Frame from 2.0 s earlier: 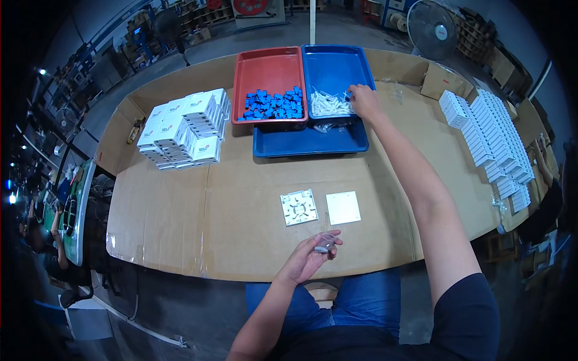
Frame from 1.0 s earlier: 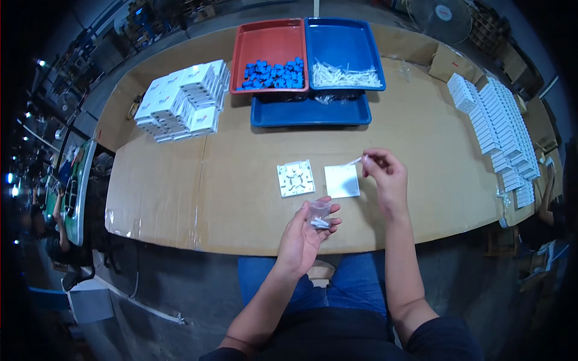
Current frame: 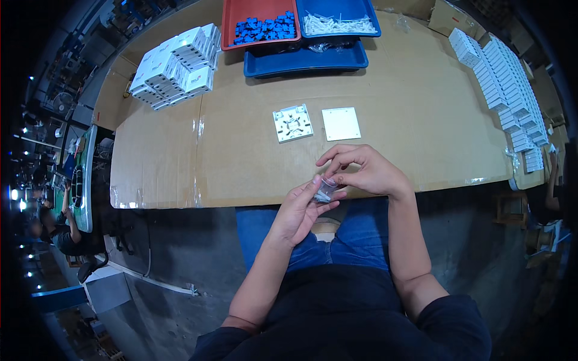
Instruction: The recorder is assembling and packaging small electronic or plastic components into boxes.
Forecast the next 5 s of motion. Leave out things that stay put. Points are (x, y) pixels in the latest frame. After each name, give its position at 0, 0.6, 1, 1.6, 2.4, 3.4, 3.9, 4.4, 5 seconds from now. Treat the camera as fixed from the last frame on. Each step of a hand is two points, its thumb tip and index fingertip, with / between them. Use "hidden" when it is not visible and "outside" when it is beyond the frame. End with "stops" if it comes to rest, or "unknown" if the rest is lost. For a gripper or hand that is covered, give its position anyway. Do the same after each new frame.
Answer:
small clear zip bag of parts: (324, 190) (324, 178) (323, 173) (320, 174) stops
left hand: (312, 175)/(333, 179) (320, 177)/(333, 178) (318, 173)/(323, 170) (308, 171)/(310, 167) (310, 173)/(310, 169) (309, 176)/(308, 169) (312, 176)/(311, 171) (313, 174)/(312, 169) (304, 169)/(313, 166)
right hand: (332, 181)/(330, 179) (335, 178)/(337, 174) (327, 167)/(327, 149) (328, 167)/(326, 162) (327, 166)/(326, 161) (325, 172)/(323, 167) (322, 174)/(318, 168) (322, 172)/(320, 170) (325, 170)/(323, 168)

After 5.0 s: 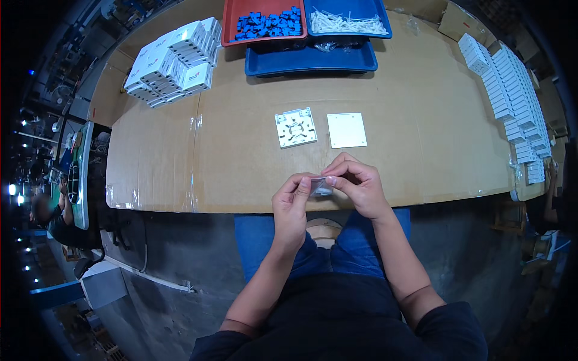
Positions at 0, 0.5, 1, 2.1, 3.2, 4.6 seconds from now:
small clear zip bag of parts: (321, 186) (316, 178) (323, 181) (320, 177) (318, 185) (296, 129)
left hand: (307, 180)/(316, 177) (290, 175)/(311, 175) (305, 183)/(307, 174) (311, 185)/(309, 173) (305, 177)/(311, 170) (289, 130)/(288, 123)
right hand: (329, 181)/(327, 179) (332, 175)/(326, 173) (336, 183)/(329, 165) (325, 183)/(322, 166) (331, 181)/(324, 179) (309, 127)/(307, 119)

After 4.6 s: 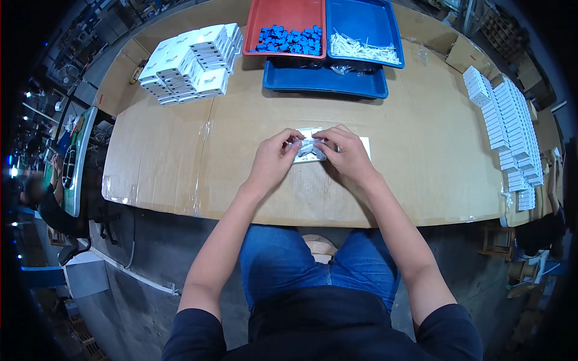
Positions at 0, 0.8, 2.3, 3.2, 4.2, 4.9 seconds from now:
small blue plastic connector: hidden hidden hidden hidden (318, 32) (333, 52)
left hand: (300, 147)/(299, 139) (304, 161)/(302, 151) (305, 166)/(308, 151) (309, 168)/(294, 130) unknown
right hand: (319, 146)/(318, 138) (324, 153)/(323, 151) (329, 150)/(331, 150) (346, 112)/(343, 112) (322, 36)/(320, 30) (343, 57)/(339, 45)

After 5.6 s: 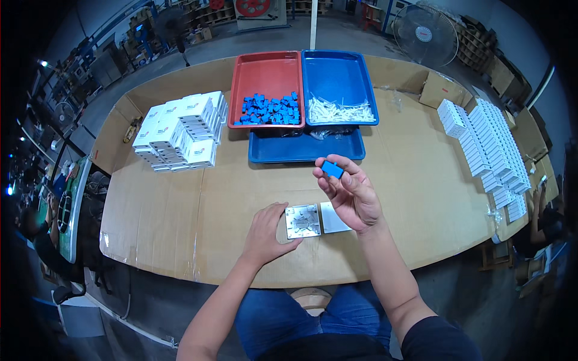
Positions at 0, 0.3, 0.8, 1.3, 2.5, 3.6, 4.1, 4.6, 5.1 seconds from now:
small clear zip bag of parts: (303, 222) (303, 222) hidden hidden (303, 219) (318, 257) (322, 262) stops
white square plastic box base: (303, 221) (303, 221) (303, 221) (303, 221) (304, 219) (321, 260) (325, 266) stops
white square plastic box lid: (336, 218) (336, 218) (336, 218) (336, 218) (350, 216) (354, 239) (331, 252) (328, 262) (322, 260)
small blue plastic connector: (332, 169) (329, 173) (293, 211) (291, 213) (296, 204) (337, 268) (338, 274) stops
left hand: (298, 239)/(286, 206) (299, 240)/(286, 205) (300, 240)/(285, 204) (300, 238)/(286, 205) (307, 241)/(291, 207) (296, 243)/(330, 242) stops
right hand: (346, 177)/(329, 156) (342, 179)/(324, 160) (298, 217)/(296, 207) (294, 219)/(292, 211) (359, 219)/(359, 218) (367, 225)/(343, 210) (337, 253)/(321, 236) (326, 268)/(314, 249) (322, 261)/(311, 249)

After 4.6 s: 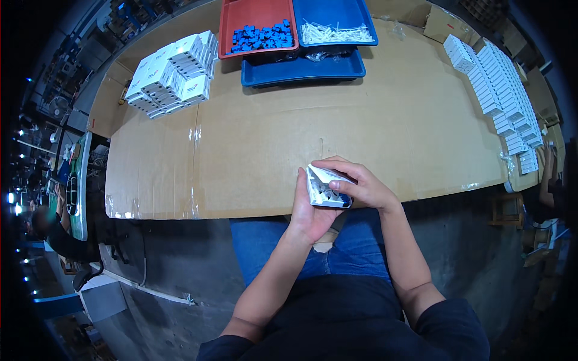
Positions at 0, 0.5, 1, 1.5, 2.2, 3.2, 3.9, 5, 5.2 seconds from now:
white square plastic box base: (327, 192) (326, 190) (327, 188) (324, 193) (323, 216) (343, 197) (331, 174) (335, 196) (335, 196)
white square plastic box lid: (329, 175) (323, 175) (323, 170) (325, 180) (332, 209) (344, 205) (331, 181) (336, 203) (336, 202)
left hand: (301, 169)/(333, 164) (302, 168)/(331, 166) (304, 164)/(332, 164) (304, 166)/(331, 167) (296, 181)/(336, 182) (344, 205)/(349, 185) (314, 183)/(302, 158) (332, 211)/(334, 188) (333, 210)/(334, 187)
right hand: (329, 187)/(315, 167) (324, 180)/(312, 168) (321, 171)/(313, 170) (326, 191)/(315, 169) (332, 239)/(317, 193) (365, 193)/(355, 180) (344, 196)/(347, 172) (343, 213)/(340, 189) (342, 212)/(339, 190)

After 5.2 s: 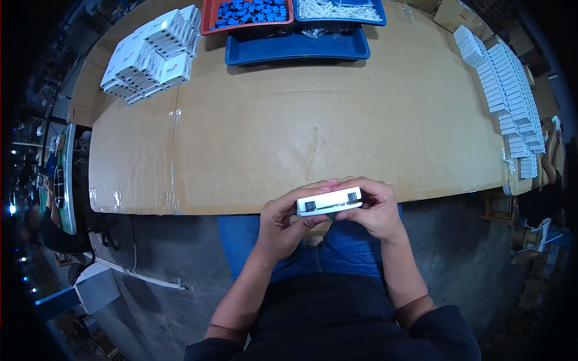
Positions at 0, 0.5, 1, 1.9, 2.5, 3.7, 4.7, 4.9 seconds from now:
white square plastic box base: (329, 199) (327, 200) (324, 201) (317, 196) (315, 194) (332, 201) (432, 149) (473, 142)
white square plastic box lid: (330, 208) (329, 210) (325, 211) (317, 202) (317, 201) (335, 204) (433, 151) (473, 145)
left hand: (325, 218)/(328, 191) (325, 221)/(326, 191) (321, 223)/(322, 192) (318, 211)/(310, 191) (318, 207)/(310, 192) (311, 198)/(334, 197) outside unknown
right hand: (336, 218)/(333, 192) (334, 218)/(333, 192) (330, 220)/(330, 194) (328, 211)/(327, 190) (327, 207)/(327, 185) (348, 195)/(343, 169) (426, 161)/(448, 138) (468, 146)/(487, 140)

